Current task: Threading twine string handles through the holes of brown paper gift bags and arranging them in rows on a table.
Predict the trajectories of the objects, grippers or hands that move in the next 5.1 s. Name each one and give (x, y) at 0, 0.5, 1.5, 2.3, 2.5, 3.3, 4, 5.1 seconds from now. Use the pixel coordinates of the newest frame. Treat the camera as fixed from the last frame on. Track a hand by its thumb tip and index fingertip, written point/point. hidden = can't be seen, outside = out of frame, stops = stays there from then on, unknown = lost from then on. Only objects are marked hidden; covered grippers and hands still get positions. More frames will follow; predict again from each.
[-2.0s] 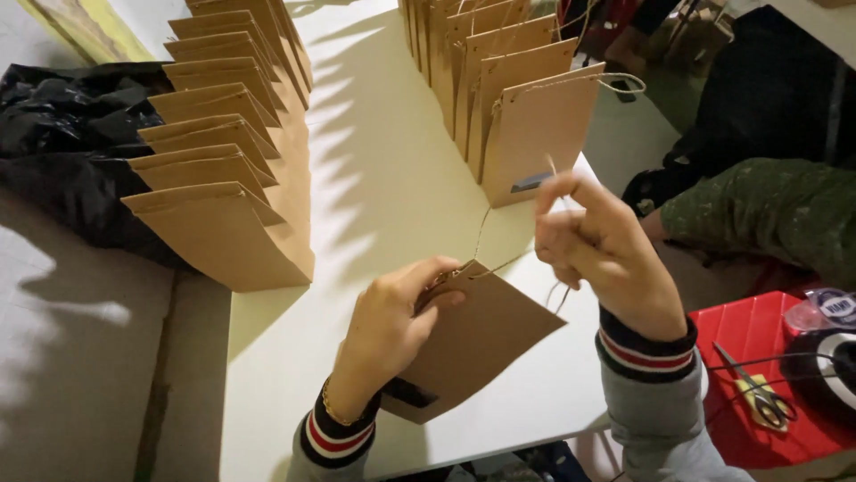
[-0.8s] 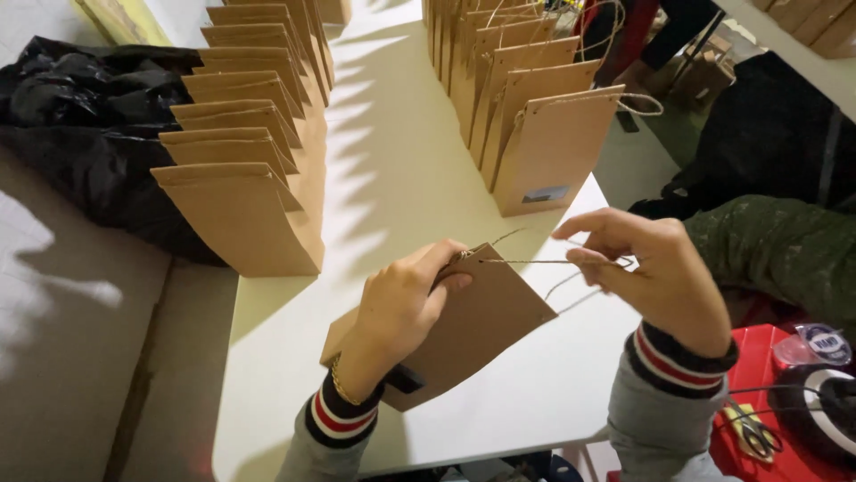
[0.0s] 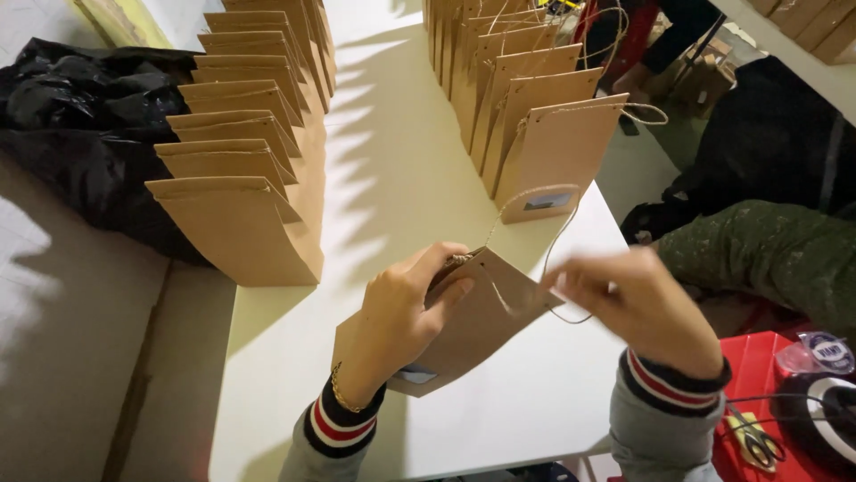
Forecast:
brown paper gift bag with twine: (465, 321) (480, 326) (488, 344) (500, 339) (492, 284) (567, 189) (553, 192) (553, 192)
brown paper gift bag with twine: (241, 234) (241, 234) (241, 234) (241, 234) (241, 234) (241, 234) (293, 270) (458, 324)
left hand: (463, 279)/(463, 259) (465, 293)/(472, 272) (480, 309)/(491, 294) (464, 295)/(470, 273) (431, 258)/(430, 247) (193, 221)/(124, 210) (267, 232)/(248, 248) (425, 283)/(423, 259)
right hand: (561, 289)/(553, 301) (608, 242)/(601, 250) (579, 302)/(580, 269) (658, 216)/(643, 144) (586, 270)/(560, 183) (604, 171)/(611, 146) (606, 264)/(587, 227) (541, 223)/(533, 218)

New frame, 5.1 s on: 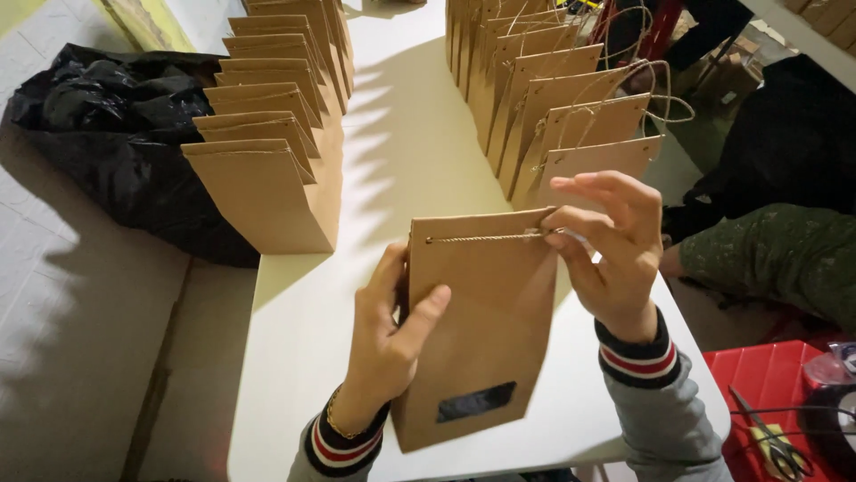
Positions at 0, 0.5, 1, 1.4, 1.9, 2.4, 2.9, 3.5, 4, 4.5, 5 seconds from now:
brown paper gift bag with twine: (475, 328) (491, 317) (501, 360) (468, 343) (441, 294) (515, 353) (455, 314) (539, 383) (491, 317) (579, 262) (587, 221)
left hand: (443, 287)/(441, 263) (454, 290)/(457, 255) (503, 323)/(505, 292) (473, 302)/(462, 278) (421, 248)/(420, 237) (498, 322)/(488, 302) (452, 264)/(442, 259) (558, 358)/(553, 314) (467, 276)/(451, 251) (439, 281)/(398, 217) (123, 315)/(48, 284)
right hand: (560, 229)/(552, 223) (588, 222)/(571, 219) (580, 210)/(572, 183) (538, 291)/(536, 276) (592, 327)/(559, 281) (545, 306)/(535, 307) (657, 180)/(636, 195) (678, 231)/(708, 184) (759, 199)/(704, 131) (634, 231)/(628, 213) (638, 185)/(642, 171)

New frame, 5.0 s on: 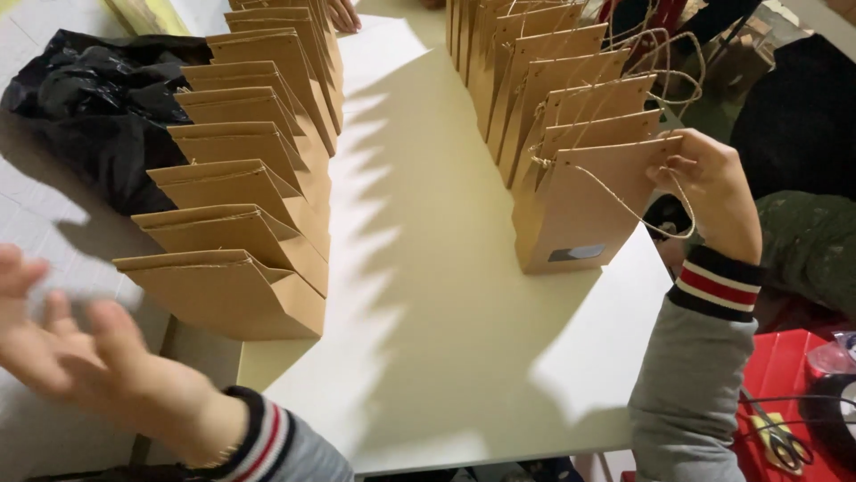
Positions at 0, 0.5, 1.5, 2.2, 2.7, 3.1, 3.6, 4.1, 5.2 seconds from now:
brown paper gift bag with twine: (227, 296) (240, 309) (498, 324) (503, 398) (487, 350) (458, 304) (486, 326) (482, 329) (487, 334)
left hand: (113, 302)/(36, 271) (176, 295)/(139, 265) (474, 296)/(450, 234) (492, 362)/(500, 337) (464, 270)/(446, 293) (418, 241)/(407, 252) (456, 273)/(429, 264) (449, 275)/(426, 271) (450, 280)/(450, 260)
right hand: (645, 171)/(650, 156) (695, 200)/(709, 139) (549, 285)/(552, 216) (642, 176)/(636, 156) (499, 265)/(503, 264) (566, 330)/(563, 315) (691, 328)/(625, 332) (551, 255)/(572, 266) (721, 209)/(657, 240)

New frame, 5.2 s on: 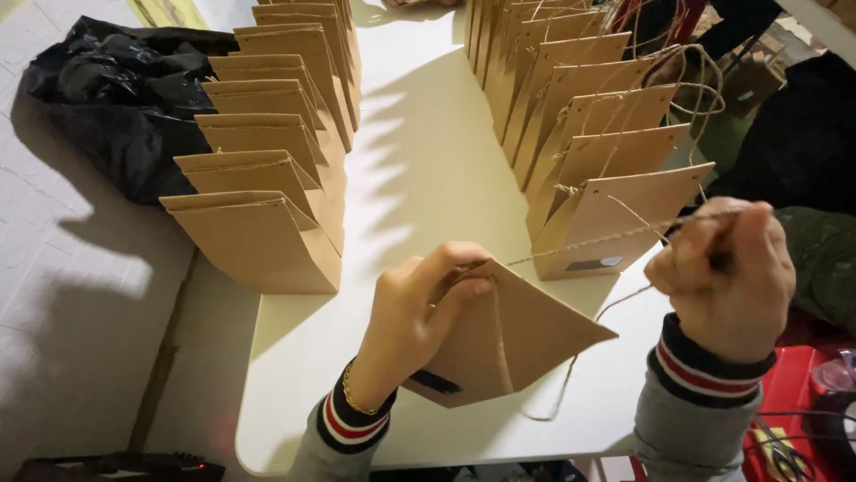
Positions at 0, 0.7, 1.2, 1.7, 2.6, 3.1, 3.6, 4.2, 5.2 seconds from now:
brown paper gift bag with twine: (615, 221) (615, 221) (615, 221) (628, 181) (633, 155) (609, 124) stops
brown paper gift bag with twine: (506, 335) (543, 392) (620, 325) (653, 253) (644, 230) (659, 259) (659, 259) (641, 250) (626, 186)
brown paper gift bag with twine: (259, 245) (259, 245) (259, 245) (259, 245) (259, 245) (259, 245) (259, 245) (272, 248) (552, 315)
left hand: (479, 277)/(479, 258) (552, 319)/(564, 292) (585, 316)/(557, 237) (591, 288)/(534, 198) (567, 263)/(552, 177) (536, 296)/(515, 222) (331, 285)/(234, 258) (281, 286)/(233, 257) (498, 363)/(479, 307)
right hand: (756, 219)/(687, 248) (786, 243)/(754, 250) (687, 286)/(671, 267) (696, 195)/(680, 199) (696, 160)/(684, 158) (779, 202)/(788, 174) unknown

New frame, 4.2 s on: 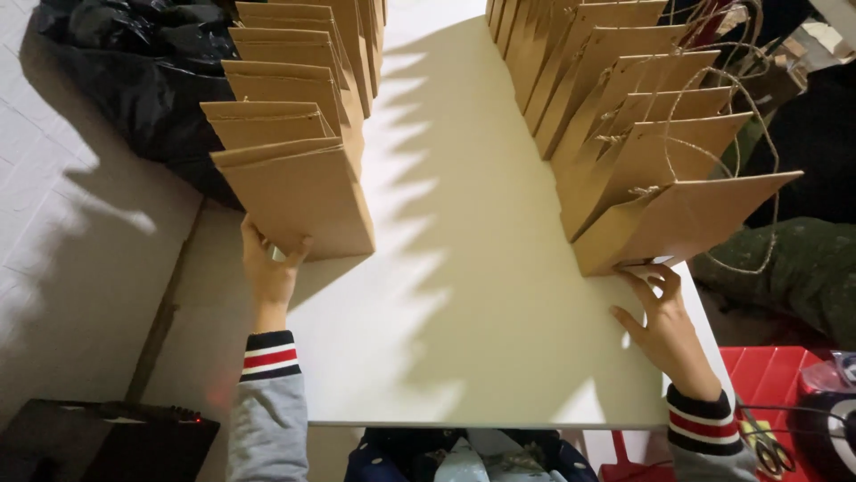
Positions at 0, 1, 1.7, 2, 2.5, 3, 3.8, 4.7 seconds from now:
brown paper gift bag with twine: (669, 225) (654, 165) (680, 149) stops
brown paper gift bag with twine: (301, 201) (578, 281) (539, 273) (521, 292) (523, 309) (509, 312) (499, 308) (499, 342)
left hand: (311, 238)/(264, 206) (521, 323)/(506, 270) (520, 285)/(502, 229) (481, 258)/(491, 219) (505, 279)/(510, 235) (503, 258)/(499, 228) (493, 264)/(499, 245) (508, 273)/(509, 254)
right hand: (615, 311)/(618, 270) (610, 264)/(612, 243) (596, 275)/(560, 229) (567, 239)/(559, 221) (564, 237)/(566, 226) (598, 227)/(590, 222) (589, 283)/(579, 302) (532, 276)/(523, 278)

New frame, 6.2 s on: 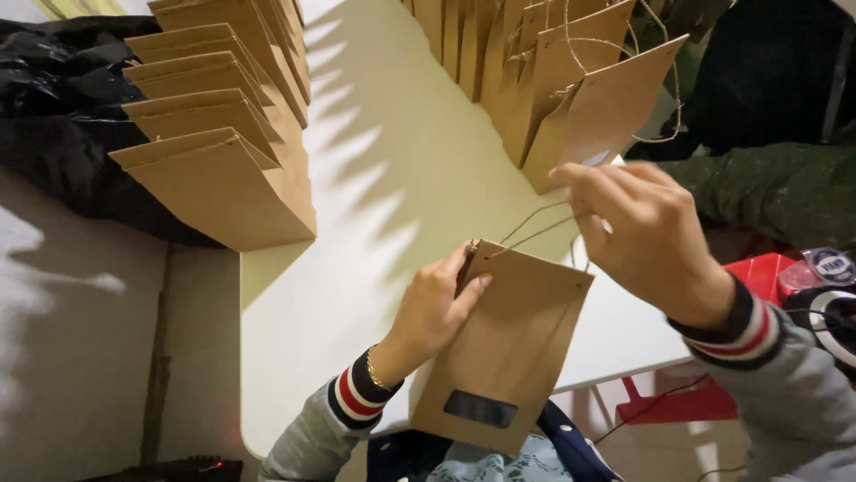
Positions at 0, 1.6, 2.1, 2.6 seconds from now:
brown paper gift bag with twine: (506, 348) (620, 157) (619, 149) (627, 152)
left hand: (489, 279)/(479, 246) (543, 335)/(550, 288) (540, 323)/(539, 277) (533, 306)/(535, 266)
right hand: (597, 184)/(561, 170) outside (553, 204)/(672, 147) (567, 195)/(666, 144)

